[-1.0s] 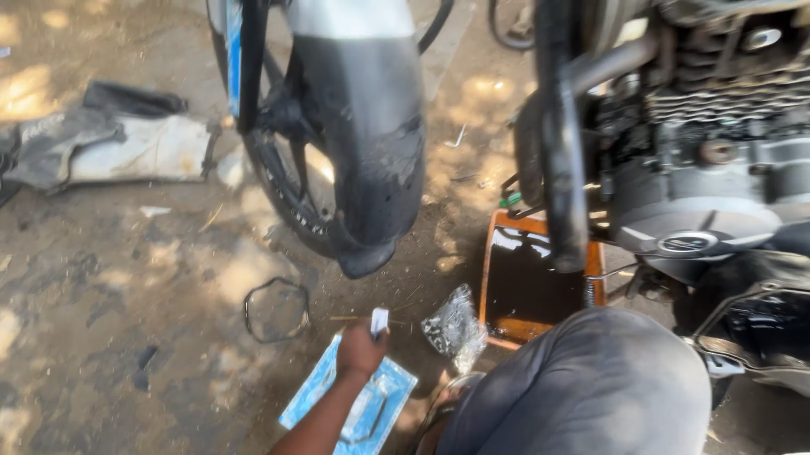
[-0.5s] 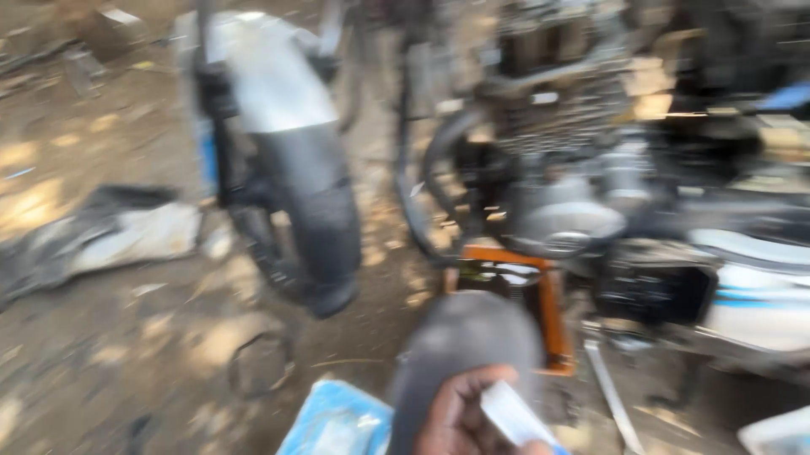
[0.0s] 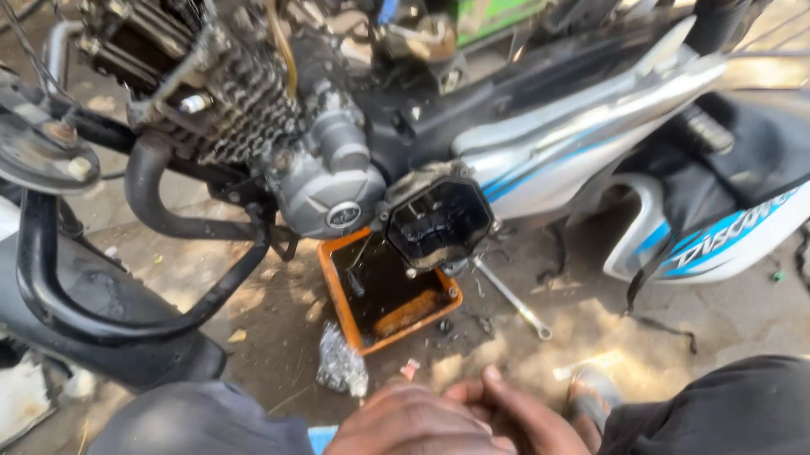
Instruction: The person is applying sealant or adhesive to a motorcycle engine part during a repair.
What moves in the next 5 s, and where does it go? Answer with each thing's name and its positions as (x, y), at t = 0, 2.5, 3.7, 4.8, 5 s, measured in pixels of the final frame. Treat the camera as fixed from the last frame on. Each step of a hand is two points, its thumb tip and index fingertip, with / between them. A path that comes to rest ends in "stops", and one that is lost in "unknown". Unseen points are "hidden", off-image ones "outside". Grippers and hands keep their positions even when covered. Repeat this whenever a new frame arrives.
small white and blue carton: hidden (525, 316) (558, 311) (596, 301) (603, 299)
left hand: outside/(488, 442) (529, 303)/(523, 292) (522, 308)/(548, 336) (521, 322)/(533, 330) (509, 337)/(534, 320)
right hand: (493, 374)/(449, 402) (532, 382)/(526, 367) (581, 353)/(594, 331) unknown

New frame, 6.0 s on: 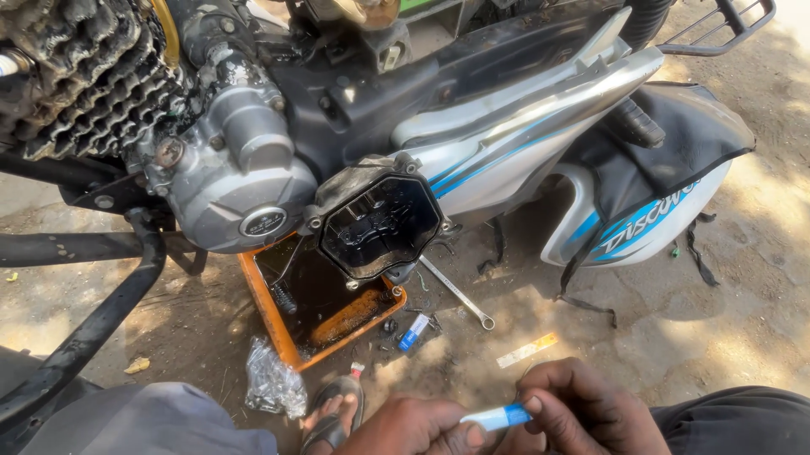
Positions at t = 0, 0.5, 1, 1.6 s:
white and blue sealant tube: (497, 418) (495, 413) (496, 401) (491, 401)
left hand: (479, 433)/(466, 448) (472, 430)/(466, 448) (468, 415)/(469, 427) (467, 414)/(462, 429)
right hand: (534, 407)/(533, 394) (532, 397)/(536, 383) (540, 405)/(537, 376) (543, 395)/(531, 372)

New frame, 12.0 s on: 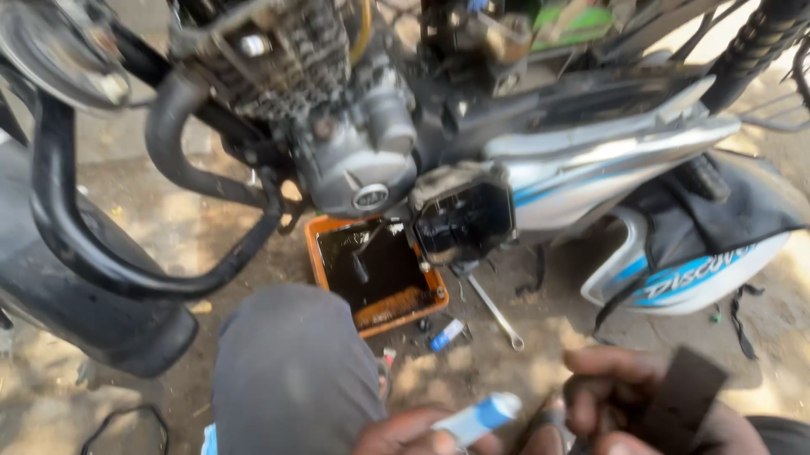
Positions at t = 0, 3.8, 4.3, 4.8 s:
dark blade with brown handle: (681, 402) hidden hidden (480, 417)
left hand: (446, 429)/(472, 432) (493, 373)/(499, 350) (468, 404)/(482, 379) (470, 410)/(485, 391)

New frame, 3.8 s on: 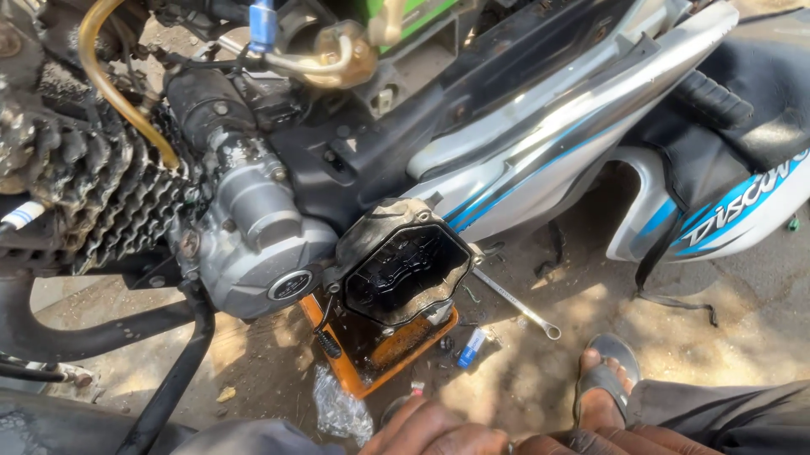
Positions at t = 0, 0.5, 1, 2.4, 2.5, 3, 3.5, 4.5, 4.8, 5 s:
white and blue sealant tube: hidden hidden hidden hidden hidden hidden outside outside outside (528, 437)
dark blade with brown handle: hidden hidden (520, 453) hidden hidden outside (566, 443) hidden hidden hidden
left hand: outside/(492, 431) outside/(495, 443) outside outside outside outside outside outside outside outside/(524, 433)

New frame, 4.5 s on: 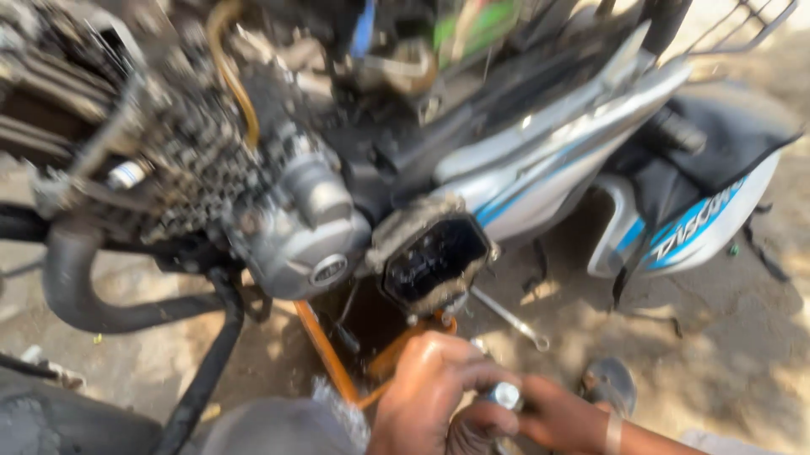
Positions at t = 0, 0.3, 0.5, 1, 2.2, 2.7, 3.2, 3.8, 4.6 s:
white and blue sealant tube: (502, 397) (508, 391) (514, 369) (544, 285) (605, 299) (550, 239) (430, 249) (439, 243) (532, 246)
metal cylinder head cover: (430, 254) (430, 254) (430, 254) (430, 254) (430, 254) (430, 254) (430, 254) (400, 232) (425, 234)
left hand: (524, 418)/(496, 373) (515, 401)/(513, 374) (522, 372)/(514, 348) (483, 383)/(480, 365) unknown
right hand: (494, 420)/(475, 394) (542, 398)/(503, 369) (527, 393)/(510, 361) (576, 293)/(551, 270) (629, 293)/(597, 286) (569, 235)/(559, 220) (446, 262)/(440, 236) (451, 257)/(445, 239) (553, 256)/(550, 239)

